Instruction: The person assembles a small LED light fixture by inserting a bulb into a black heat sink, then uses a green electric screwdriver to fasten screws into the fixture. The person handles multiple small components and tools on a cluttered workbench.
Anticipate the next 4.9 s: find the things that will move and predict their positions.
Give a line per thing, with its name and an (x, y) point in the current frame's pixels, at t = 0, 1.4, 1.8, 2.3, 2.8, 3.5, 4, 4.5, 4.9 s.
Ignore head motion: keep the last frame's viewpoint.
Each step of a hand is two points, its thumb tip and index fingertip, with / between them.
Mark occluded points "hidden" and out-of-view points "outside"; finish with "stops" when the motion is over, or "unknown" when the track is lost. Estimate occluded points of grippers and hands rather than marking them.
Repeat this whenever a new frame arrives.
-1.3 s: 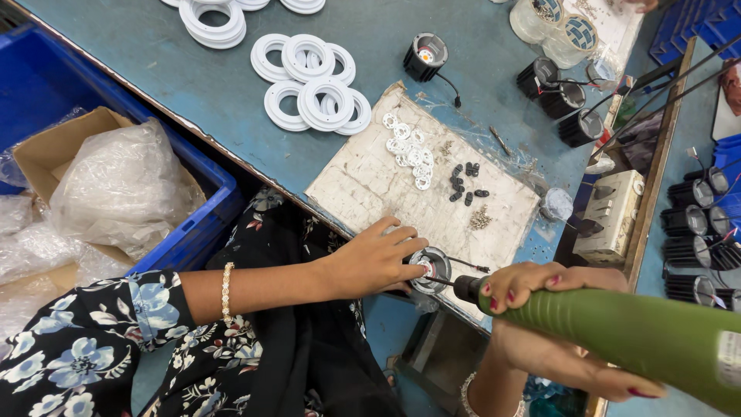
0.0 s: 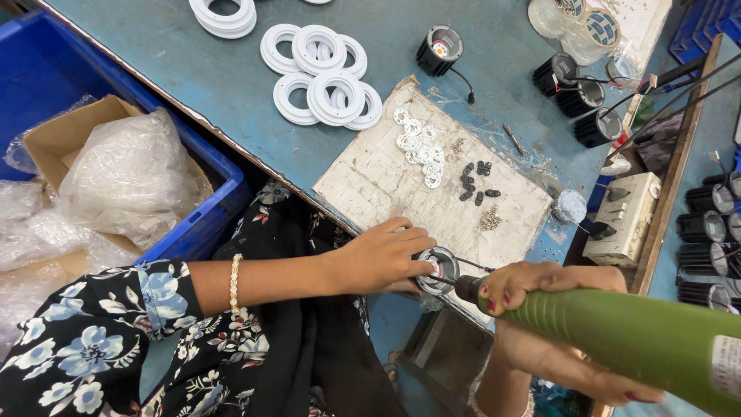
green electric screwdriver: (614, 328) (624, 326) (623, 331) (627, 317) (627, 313) (612, 287) (606, 274) (618, 267) (620, 310)
left hand: (414, 295)/(432, 271) (417, 288)/(434, 266) (416, 286)/(432, 263) (419, 294)/(436, 267) (427, 303)/(434, 244) (434, 300)/(430, 239) (433, 300)/(434, 227) (435, 301)/(432, 232) (435, 300)/(428, 240)
right hand: outside/(553, 284) (639, 402)/(560, 273) (634, 406)/(556, 276) (678, 406)/(560, 280) (701, 412)/(576, 288) (655, 351)/(570, 260) (544, 233)/(565, 240) (552, 233)/(573, 235) (566, 269)/(579, 275)

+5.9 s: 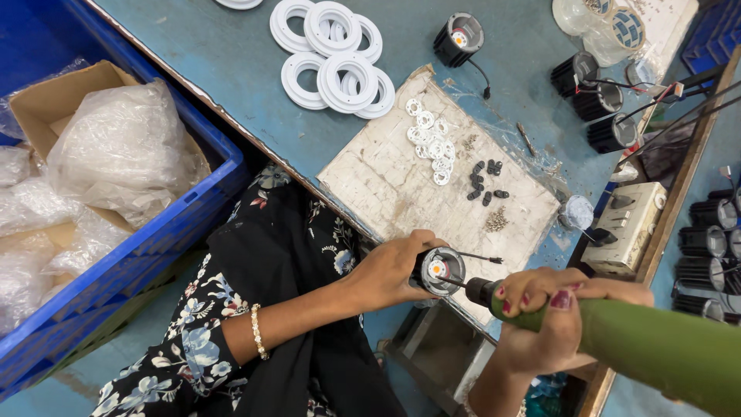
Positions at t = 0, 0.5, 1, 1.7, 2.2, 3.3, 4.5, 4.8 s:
green electric screwdriver: (625, 336) (657, 409) (663, 381) (607, 280) (630, 305) outside stops
black finned LED heat sink with cable: (439, 270) (441, 274) (441, 274) (440, 271) (444, 269) (461, 323) stops
left hand: (441, 298)/(437, 242) (442, 301)/(437, 246) (441, 302)/(439, 247) (442, 297)/(439, 244) (442, 296)/(440, 241) (462, 377)/(469, 300) (454, 370)/(465, 325) (455, 366)/(465, 319)
right hand: (564, 292)/(587, 288) (550, 290)/(577, 291) (590, 274)/(614, 274) (576, 233)/(595, 246) (571, 239)/(605, 246) (492, 302)/(479, 284) (482, 286)/(469, 278) (484, 283)/(470, 282)

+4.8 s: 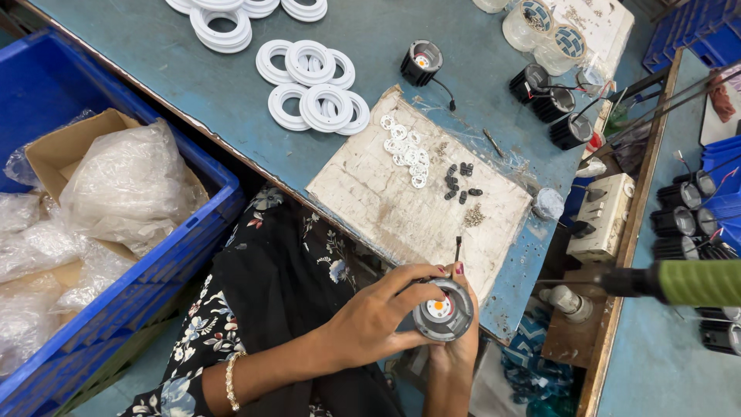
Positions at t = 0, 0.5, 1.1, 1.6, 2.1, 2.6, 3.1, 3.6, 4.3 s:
black finned LED heat sink with cable: (442, 309) (444, 309) (416, 274) (422, 289) (420, 294) (419, 300) (411, 278) (411, 288) (416, 288)
left hand: (436, 342)/(440, 295) (434, 341)/(440, 297) (391, 254)/(424, 275) (417, 300)/(434, 265) (424, 331)/(420, 270) (434, 337)/(416, 271) (418, 304)/(411, 250) (425, 319)/(415, 265) (425, 315)/(416, 269)
right hand: (464, 272)/(451, 273) (462, 273)/(448, 270) (469, 285)/(462, 287) (474, 281)/(466, 284) (466, 279)/(461, 283) (443, 288)/(445, 286) (414, 306)/(421, 292) (423, 312)/(430, 301) (426, 306)/(433, 300)

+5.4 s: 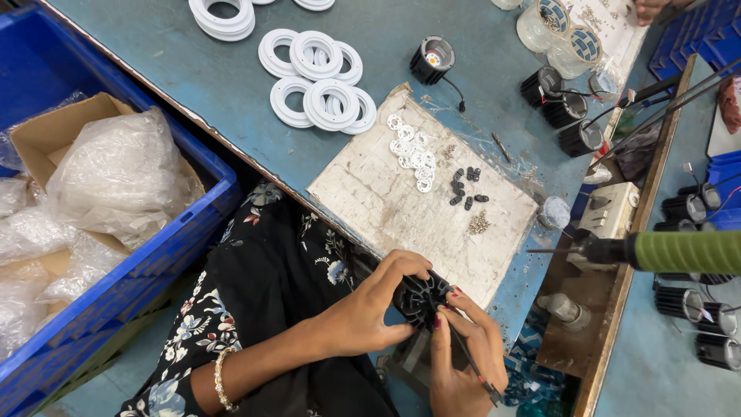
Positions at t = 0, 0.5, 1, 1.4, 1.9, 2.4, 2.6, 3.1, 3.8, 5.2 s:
green electric screwdriver: (683, 251) (683, 251) (683, 251) (683, 251) (683, 251) (683, 251) (683, 251) (683, 251) (683, 251) (726, 259)
black finned LED heat sink with cable: (421, 298) (423, 302) (420, 295) (425, 293) (418, 280) (413, 275) (412, 275) (410, 276) (440, 262) (436, 263)
left hand: (416, 327)/(426, 278) (417, 332)/(427, 283) (428, 330)/(424, 270) (428, 331)/(435, 294) (422, 320)/(425, 281) (416, 309)/(421, 273) (418, 310)/(421, 273) (415, 310)/(418, 274) (439, 289)/(446, 257) (435, 287)/(444, 242)
right hand: (440, 318)/(445, 308) (434, 315)/(445, 304) (436, 324)/(439, 301) (432, 326)/(441, 310) (428, 338)/(439, 333) (441, 320)/(440, 310) (437, 320)/(447, 315) (427, 318)/(432, 315) (442, 294)/(448, 292) (732, 234)/(740, 241)

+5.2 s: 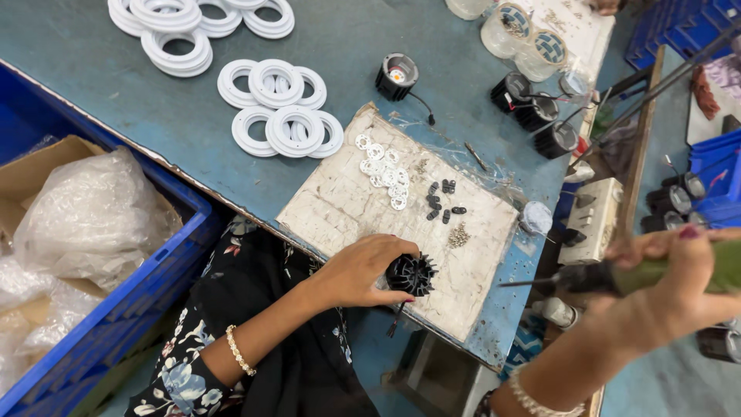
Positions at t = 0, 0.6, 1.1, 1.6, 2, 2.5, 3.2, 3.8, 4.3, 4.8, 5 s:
green electric screwdriver: (666, 271) (575, 245) (569, 225) (618, 262) (607, 268) (617, 275) (591, 255) (707, 260) stops
small black plastic clip: (446, 217) (446, 217) (446, 217) (446, 217) (446, 217) (446, 217) (446, 217) (446, 217) (445, 206) (447, 220) (426, 263)
right hand: (691, 229)/(700, 235) (515, 231)/(538, 237) (485, 222)/(518, 216) (544, 231)/(560, 244) (536, 243)/(568, 249) (572, 248)/(595, 257) (523, 239)/(551, 243) (551, 231)/(577, 226) (443, 211)/(450, 208) (453, 229)/(456, 225) (434, 268)/(432, 261)

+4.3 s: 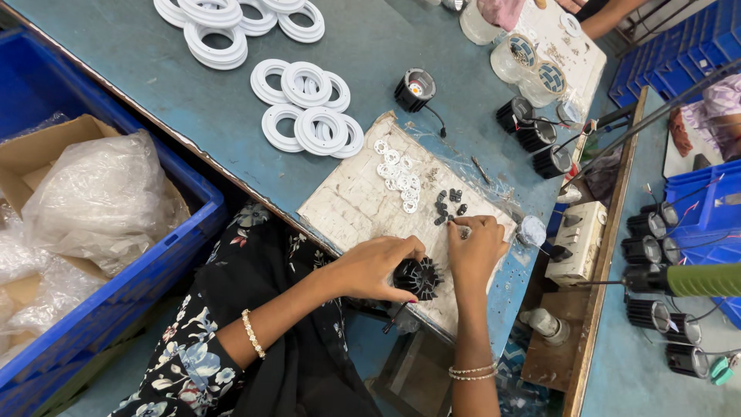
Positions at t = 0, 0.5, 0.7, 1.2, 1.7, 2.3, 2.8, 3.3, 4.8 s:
black finned LED heat sink with cable: (417, 278) (418, 277) (417, 276) (416, 278) (420, 285) (421, 288) stops
small black plastic clip: (452, 219) (455, 232) (435, 269) (427, 278) hidden hidden hidden hidden hidden
left hand: (412, 300)/(419, 254) (413, 300)/(421, 255) (414, 303)/(425, 259) (422, 278)/(424, 271) (427, 265)/(430, 260) (427, 276)/(433, 268) (430, 268)/(434, 265) (422, 267)/(427, 262) (421, 282)/(425, 277)
right hand: (449, 223)/(455, 222) (459, 241)/(461, 237) (442, 275)/(439, 268) (432, 277)/(435, 276) (450, 288)/(449, 279) (449, 180)/(448, 173) (437, 174)/(440, 172) (484, 246)/(482, 235) (482, 250)/(475, 245)

